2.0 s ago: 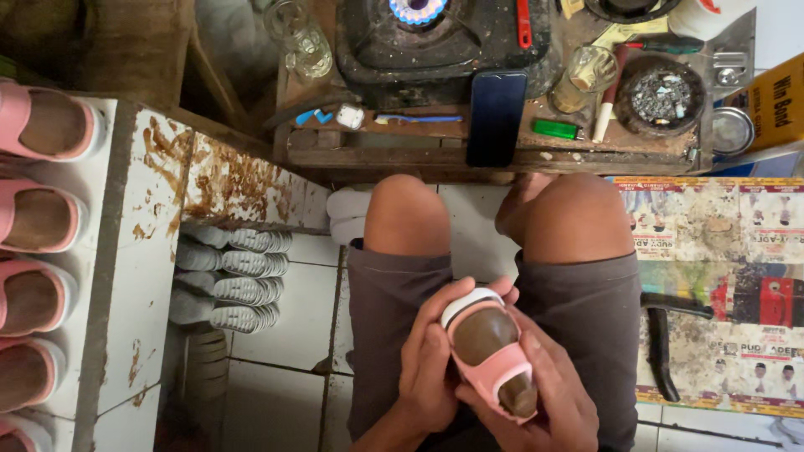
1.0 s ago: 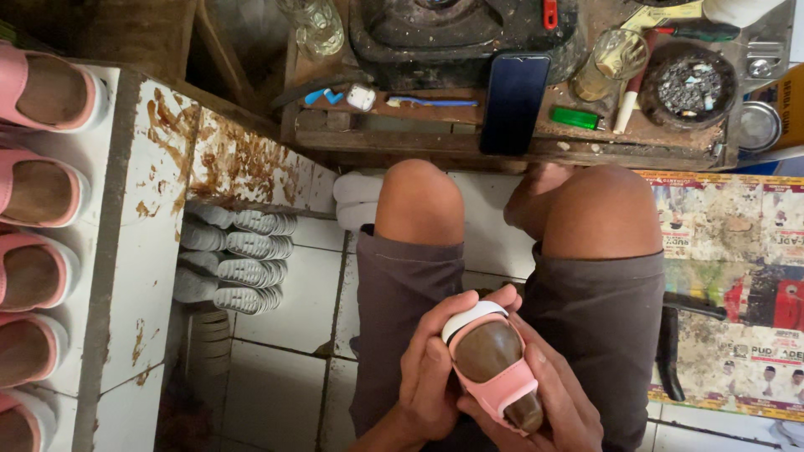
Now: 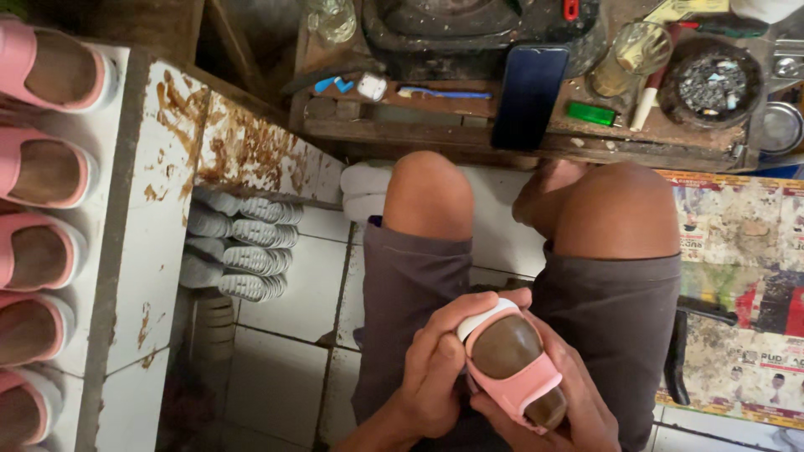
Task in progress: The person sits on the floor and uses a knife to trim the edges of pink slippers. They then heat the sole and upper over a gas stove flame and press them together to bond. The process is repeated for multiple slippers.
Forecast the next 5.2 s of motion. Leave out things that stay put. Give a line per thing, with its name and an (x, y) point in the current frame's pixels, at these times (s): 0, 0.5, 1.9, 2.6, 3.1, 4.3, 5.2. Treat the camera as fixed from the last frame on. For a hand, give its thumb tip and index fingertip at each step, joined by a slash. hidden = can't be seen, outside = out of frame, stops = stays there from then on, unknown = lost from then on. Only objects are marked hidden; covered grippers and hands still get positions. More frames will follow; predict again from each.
pink sandal with white sole on a shoe last: (513, 364) (527, 381) outside outside outside (502, 347) (577, 212)
left hand: (450, 338)/(490, 299) (466, 363)/(506, 316) (494, 388)/(537, 387) (483, 399)/(521, 397) (480, 405)/(515, 406) (499, 332)/(492, 277) (581, 251)/(587, 163)
right hand: (473, 394)/(543, 324) (494, 398)/(531, 329) outside/(584, 413) outside/(571, 410) outside/(569, 407) (553, 401)/(572, 316) (606, 245)/(654, 198)

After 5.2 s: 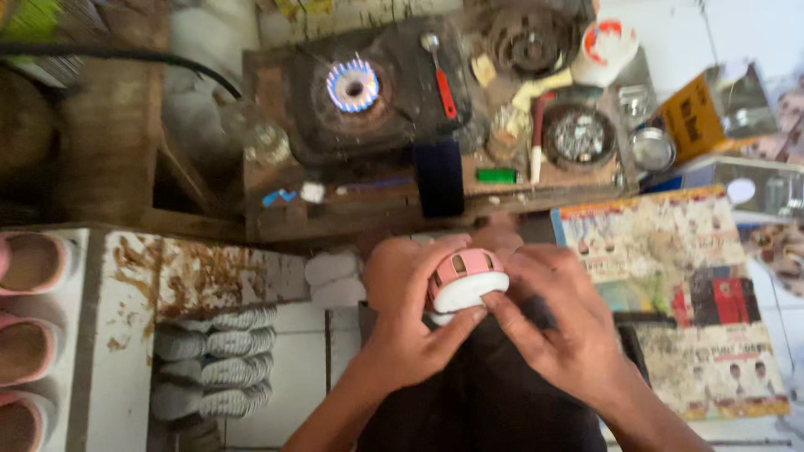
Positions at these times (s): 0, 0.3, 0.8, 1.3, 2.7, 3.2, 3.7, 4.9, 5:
pink sandal with white sole on a shoe last: (466, 281) (464, 280) (500, 363) (479, 434) (493, 409) (473, 393) (471, 387) (483, 382) (509, 405)
black cobbler's hammer: (632, 336) (632, 336) (632, 336) (632, 336) (638, 356) (612, 397) (632, 432) outside outside
left hand: (481, 311)/(458, 245) (487, 304)/(464, 247) outside/(524, 355) (455, 434)/(471, 362) (495, 413)/(504, 335) (465, 388)/(479, 345) (456, 376)/(477, 336) (418, 339)/(445, 332) (411, 340)/(474, 348)
right hand: (499, 302)/(513, 261) (495, 300)/(496, 274) (542, 392)/(501, 353) (528, 431)/(526, 357) (611, 354)/(618, 341) (538, 391)/(515, 366) (565, 439)/(542, 413) outside/(579, 414) (666, 442)/(608, 403)

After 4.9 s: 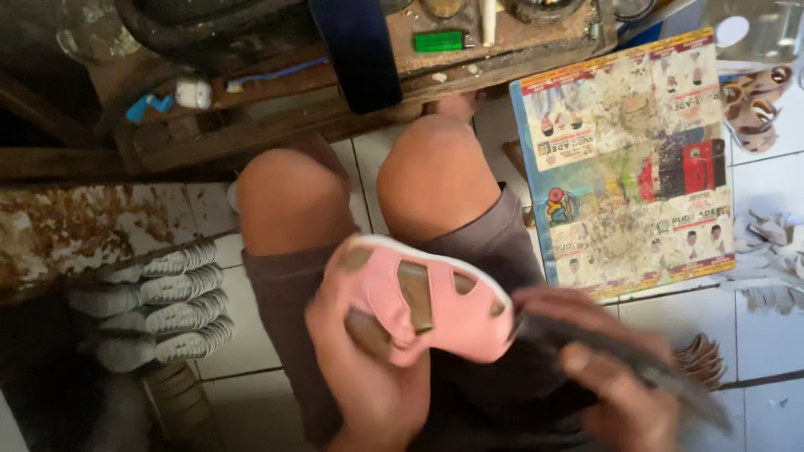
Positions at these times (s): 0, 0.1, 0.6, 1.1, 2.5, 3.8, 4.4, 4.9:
pink sandal with white sole on a shoe last: (425, 301) (453, 332) (440, 342) (422, 328) (422, 327) (427, 322) (433, 312) (431, 312)
black cobbler's hammer: (609, 364) (641, 339) (582, 279) (553, 260) (581, 395) (591, 321) (586, 287) (582, 302)
left hand: (332, 264)/(373, 247) (313, 273)/(405, 266) (463, 386)/(447, 318) (431, 334)/(443, 293) (405, 286)/(430, 272) (433, 311)/(442, 274) (466, 333)/(446, 297) (466, 329)/(445, 296)
right hand: (579, 357)/(539, 309) (637, 335)/(571, 297) (559, 303)/(502, 293) (520, 291)/(482, 288) (525, 390)/(505, 352) (527, 329)/(501, 297) (532, 311)/(498, 285) (528, 319)/(495, 289)

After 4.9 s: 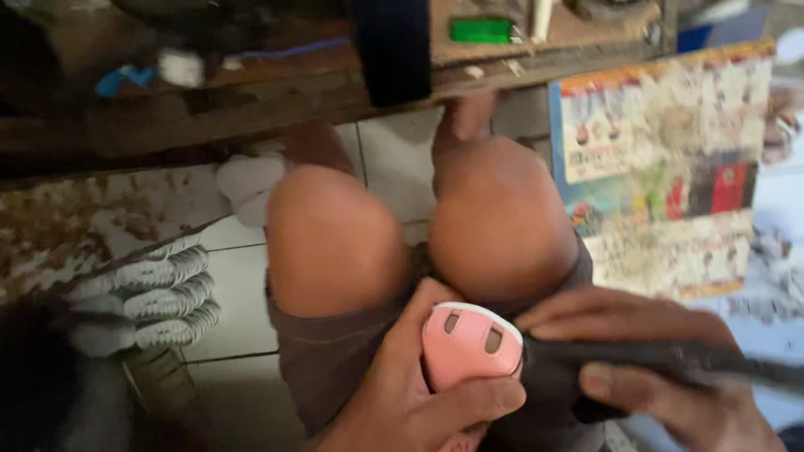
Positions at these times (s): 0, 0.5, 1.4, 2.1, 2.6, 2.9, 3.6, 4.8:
pink sandal with white sole on a shoe last: (471, 358) (494, 360) (410, 294) (431, 279) (426, 284) (420, 302) (429, 319) (429, 349)
black cobbler's hammer: (647, 367) (691, 318) (647, 438) outside (637, 435) (662, 433) (655, 393) (630, 387)
left hand: (518, 390)/(483, 336) (524, 398)/(496, 319) (420, 277)/(412, 241) (462, 253)/(397, 242) (455, 278)/(355, 213) (464, 315)/(333, 240) (480, 346)/(351, 262) (426, 363)/(423, 268)
right hand: (587, 381)/(541, 334) (601, 368)/(548, 338) (592, 367)/(540, 322) (559, 379)/(547, 334) (583, 394)/(536, 328) (563, 409)/(539, 350) (573, 405)/(537, 359) (563, 387)/(536, 352)

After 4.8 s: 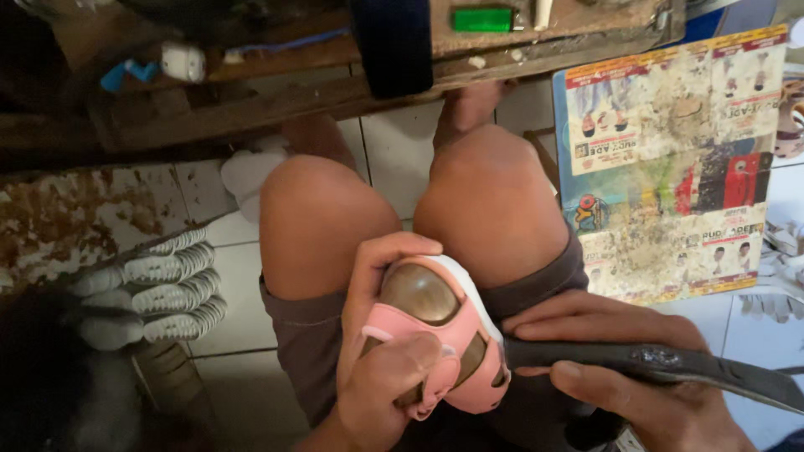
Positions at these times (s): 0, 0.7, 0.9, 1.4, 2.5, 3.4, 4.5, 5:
pink sandal with white sole on a shoe last: (433, 334) (443, 348) (448, 351) (453, 345) (574, 371) outside (596, 307) outside
black cobbler's hammer: (641, 369) (646, 367) (643, 347) (649, 339) (624, 219) stops
left hand: (431, 347)/(427, 253) (448, 365)/(465, 275) (445, 366)/(458, 281) (483, 395)/(478, 294) outside/(614, 270) outside/(612, 364) (621, 381)/(630, 269) outside/(559, 402)
right hand: (571, 375)/(543, 340) (549, 384)/(512, 340) (579, 367)/(537, 328) (593, 370)/(548, 329) (554, 405)/(610, 356) outside/(602, 385) (606, 321)/(610, 211) outside/(555, 400)

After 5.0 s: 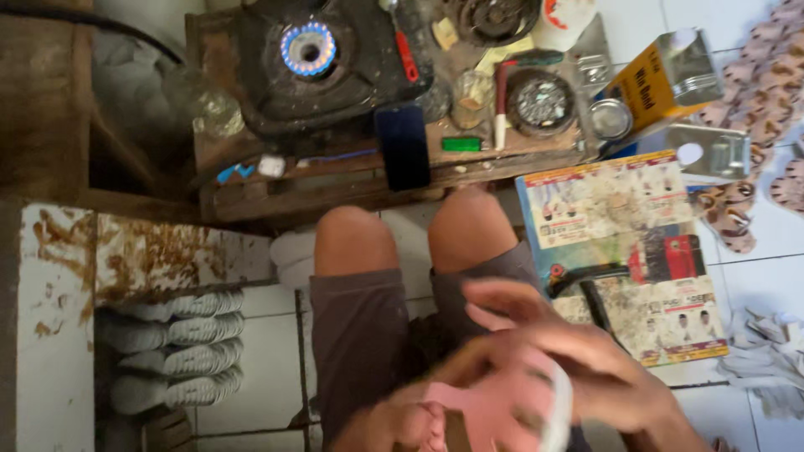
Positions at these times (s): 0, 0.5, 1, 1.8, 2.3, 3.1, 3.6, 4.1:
pink sandal with white sole on a shoe last: (502, 404) (421, 342) (463, 340) (485, 361) (511, 364) (677, 268) (675, 279) (664, 239)
left hand: (435, 395)/(495, 337) (404, 357)/(385, 279) (464, 346)/(421, 301) (496, 371)/(463, 325) (440, 319)/(487, 286) (433, 343)/(449, 305) (499, 376)/(514, 345) (517, 297)/(523, 278)
right hand: (540, 393)/(498, 348) (490, 359)/(448, 313) (494, 418)/(480, 319) (492, 424)/(474, 351) (502, 413)/(481, 361) (706, 273)/(677, 272) (691, 304)/(743, 288) (677, 269)/(642, 242)

